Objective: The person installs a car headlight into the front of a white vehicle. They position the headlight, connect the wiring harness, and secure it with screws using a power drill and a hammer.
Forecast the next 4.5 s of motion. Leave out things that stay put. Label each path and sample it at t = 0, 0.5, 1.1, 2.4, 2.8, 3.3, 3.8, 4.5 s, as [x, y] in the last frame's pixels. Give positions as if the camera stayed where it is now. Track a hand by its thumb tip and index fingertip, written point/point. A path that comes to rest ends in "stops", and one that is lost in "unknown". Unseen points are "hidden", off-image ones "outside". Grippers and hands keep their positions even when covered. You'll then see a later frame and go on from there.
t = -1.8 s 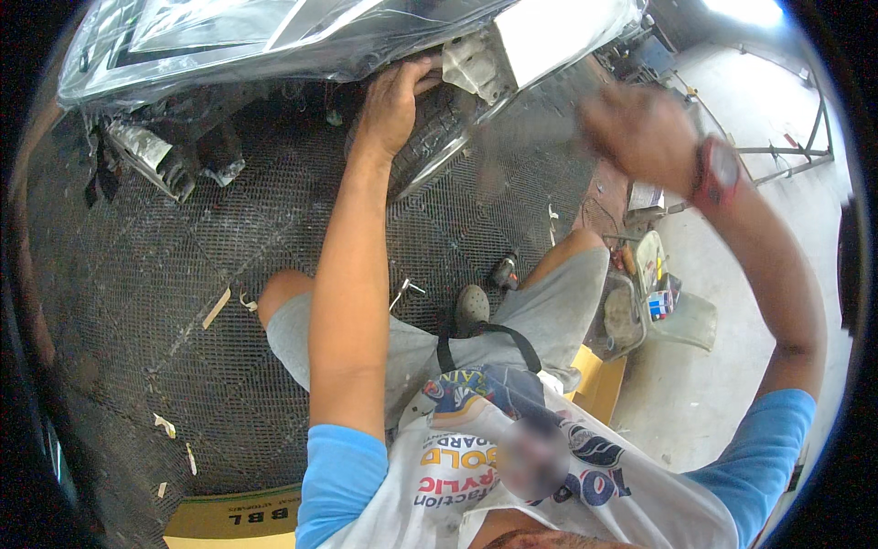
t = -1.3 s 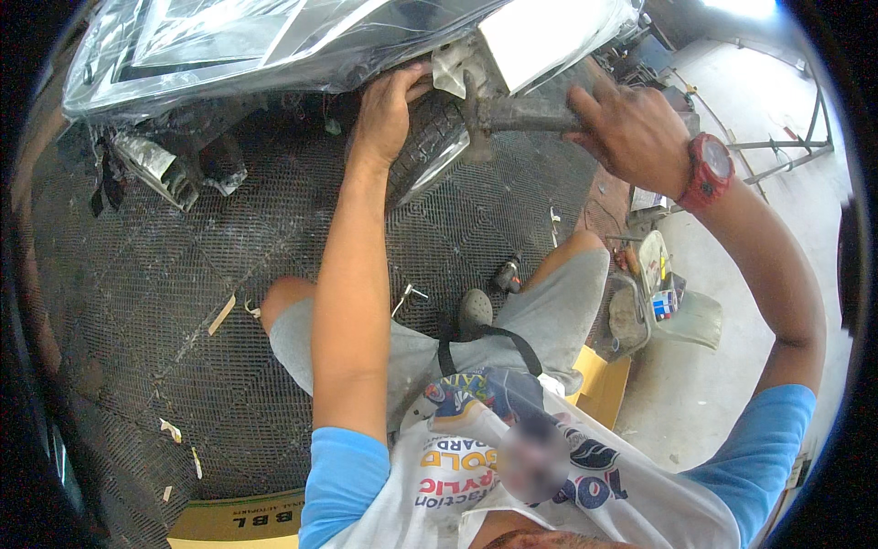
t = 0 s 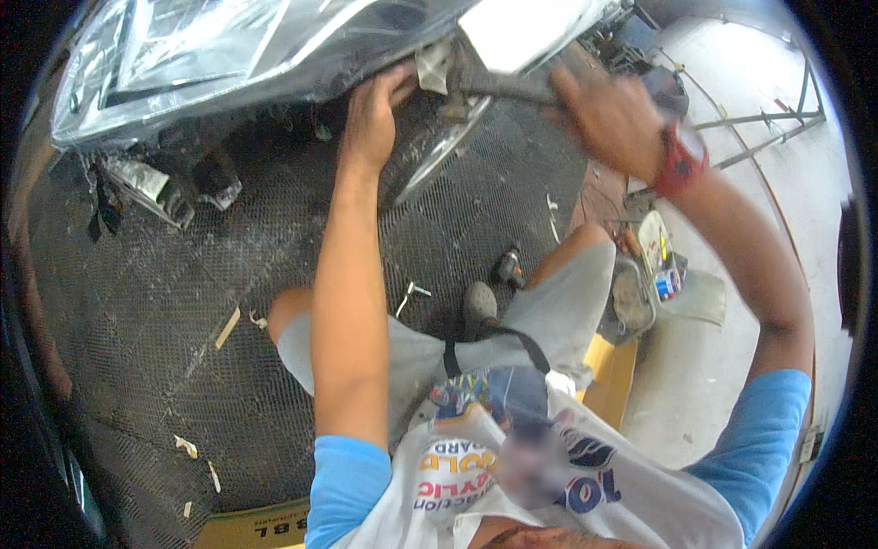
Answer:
dark metal hammer: [505, 85] [572, 170] hidden hidden hidden hidden [481, 262] hidden
left hand: [394, 72]/[412, 62] [404, 59]/[393, 39] [375, 35]/[377, 10] [407, 29]/[379, 16] [398, 27]/[373, 22] [295, 38]/[263, 71] [173, 63]/[160, 73] [289, 74]/[269, 82]
right hand: [558, 115]/[564, 86] [575, 196]/[588, 183] [470, 198]/[474, 193] [419, 45]/[406, 41] [422, 35]/[405, 31] [478, 145]/[455, 140] [644, 249]/[645, 251] [656, 245]/[661, 239]

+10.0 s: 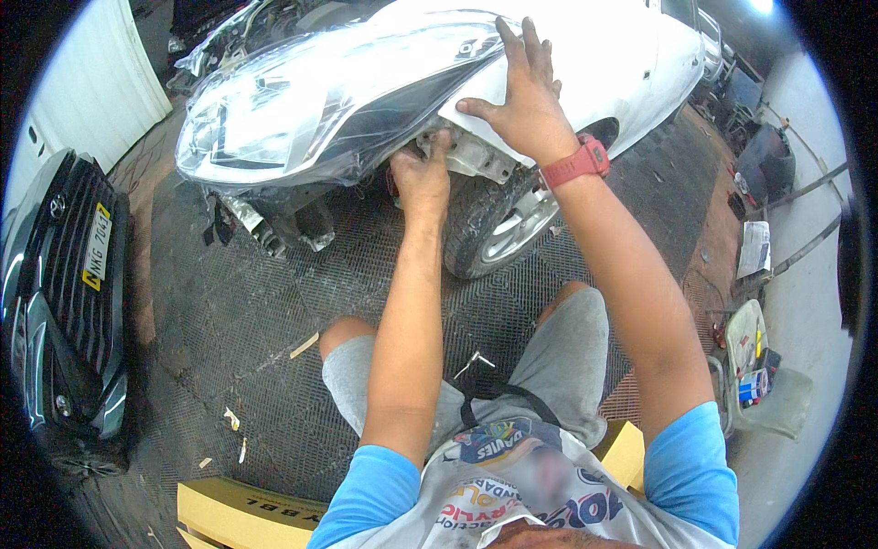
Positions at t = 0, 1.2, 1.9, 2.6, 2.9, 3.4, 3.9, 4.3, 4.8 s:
left hand: [451, 134]/[424, 119] [461, 138]/[423, 114] [457, 136]/[429, 116] [398, 104]/[424, 97] [402, 101]/[426, 94] [395, 113]/[419, 98] [426, 140]/[415, 122] [414, 130]/[413, 120] [424, 140]/[414, 126]
right hand: [462, 108]/[507, 27] [448, 112]/[504, 25] [441, 128]/[506, 26] [434, 123]/[519, 28] [435, 121]/[515, 28] [471, 120]/[537, 38] [454, 161]/[498, 82] [454, 191]/[486, 120] [447, 185]/[478, 113]

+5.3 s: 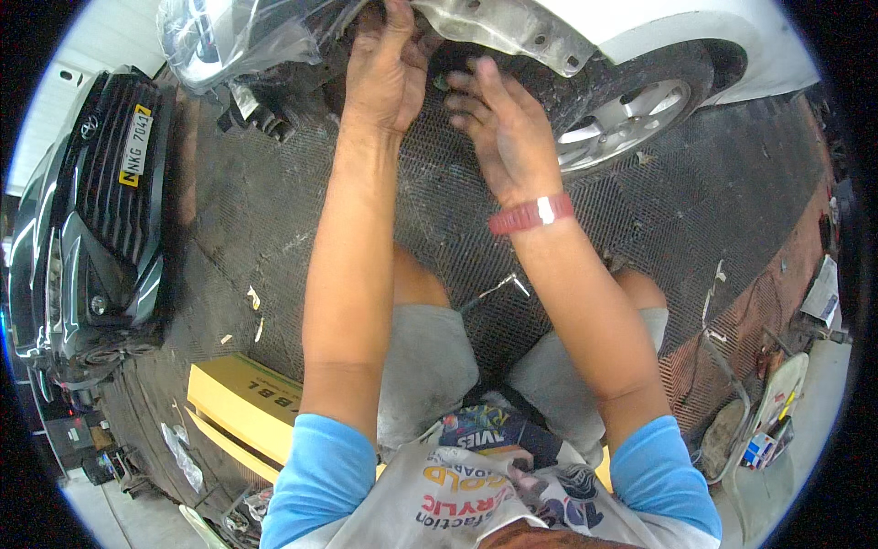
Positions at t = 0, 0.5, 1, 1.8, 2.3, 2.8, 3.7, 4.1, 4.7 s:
left hand: [395, 4]/outside outside outside outside outside outside outside outside outside
right hand: [482, 63]/[470, 69] [477, 7]/[447, 15] [476, 18]/[446, 17] outside outside outside outside outside unknown

